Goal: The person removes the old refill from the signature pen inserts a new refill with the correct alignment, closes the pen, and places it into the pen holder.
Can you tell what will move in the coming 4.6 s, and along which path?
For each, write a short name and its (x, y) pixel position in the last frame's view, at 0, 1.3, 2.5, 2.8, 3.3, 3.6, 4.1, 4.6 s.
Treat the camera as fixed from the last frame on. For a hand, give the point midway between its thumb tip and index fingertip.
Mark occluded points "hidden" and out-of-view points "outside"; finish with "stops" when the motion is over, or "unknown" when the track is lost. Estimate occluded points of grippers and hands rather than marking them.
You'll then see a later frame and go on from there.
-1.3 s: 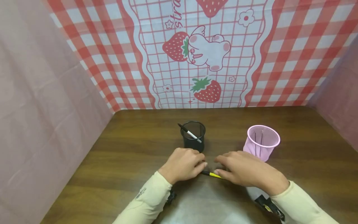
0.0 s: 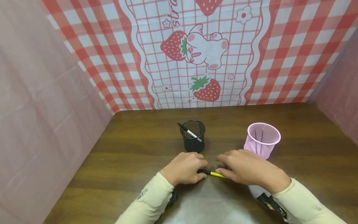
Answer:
yellow pen barrel: (217, 175) (221, 176) (221, 171) (222, 169) (222, 165) (222, 165) (220, 157) (219, 154)
black pen grip section: (206, 172) (207, 173) (210, 171) (209, 169) (205, 165) (206, 164) (205, 157) (204, 154)
left hand: (208, 173) (207, 172) (208, 170) (209, 169) (207, 165) (208, 165) (207, 157) (208, 154)
right hand: (219, 166) (223, 167) (222, 170) (230, 170) (230, 168) (227, 167) (230, 161) (228, 158)

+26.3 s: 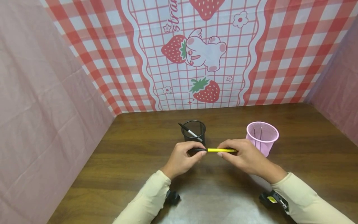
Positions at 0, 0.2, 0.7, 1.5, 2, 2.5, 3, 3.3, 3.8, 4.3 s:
black pen grip section: (200, 149) (200, 149) (199, 149) (197, 149) (196, 148) (194, 148) (191, 147) (190, 147) (187, 147) (186, 147)
left hand: (208, 151) (208, 151) (208, 151) (207, 150) (206, 150) (204, 149) (202, 148) (201, 148) (199, 148) (197, 147)

